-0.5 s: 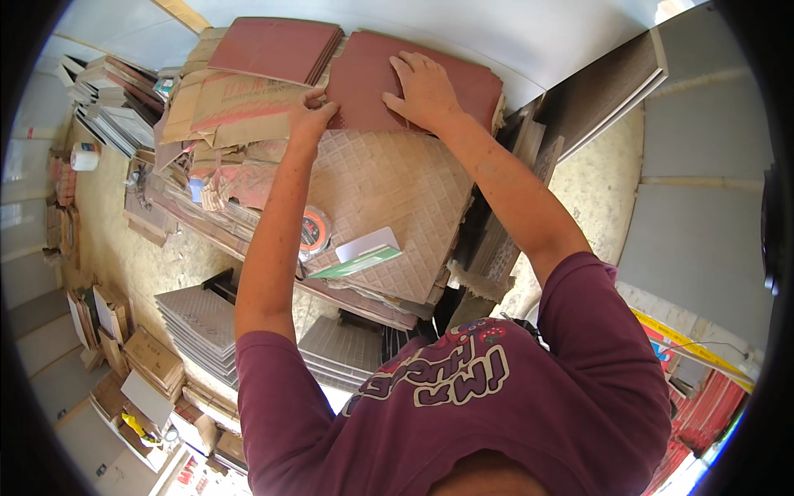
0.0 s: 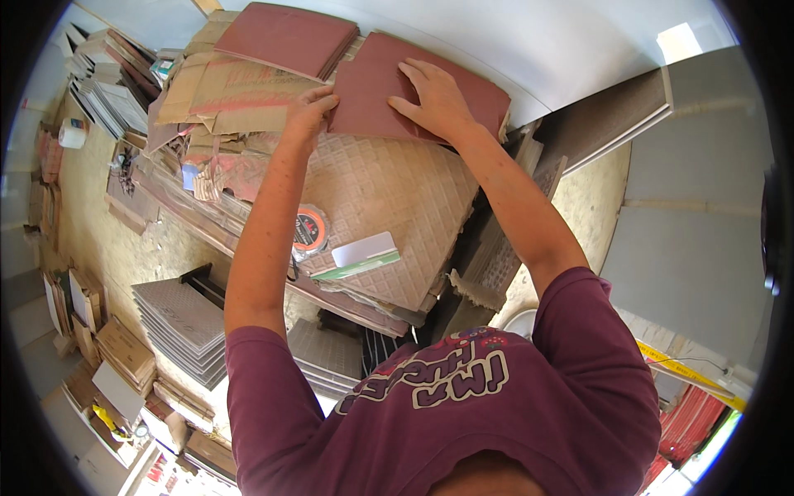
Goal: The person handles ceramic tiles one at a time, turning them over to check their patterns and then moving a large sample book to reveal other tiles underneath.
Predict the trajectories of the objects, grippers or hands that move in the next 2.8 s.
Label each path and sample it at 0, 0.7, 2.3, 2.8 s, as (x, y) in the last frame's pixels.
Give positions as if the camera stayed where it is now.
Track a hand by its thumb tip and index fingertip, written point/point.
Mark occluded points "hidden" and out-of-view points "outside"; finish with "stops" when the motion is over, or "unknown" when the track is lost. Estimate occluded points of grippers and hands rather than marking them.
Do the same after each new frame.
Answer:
reddish-brown ceramic tile: (417, 91) (342, 107) (316, 93) (293, 72)
left hand: (336, 97)/(337, 87) (255, 112)/(255, 100) (283, 106)/(284, 98) (263, 82)/(267, 79)
right hand: (397, 98)/(408, 63) (403, 89)/(412, 67) (397, 76)/(386, 77) (385, 83)/(374, 83)

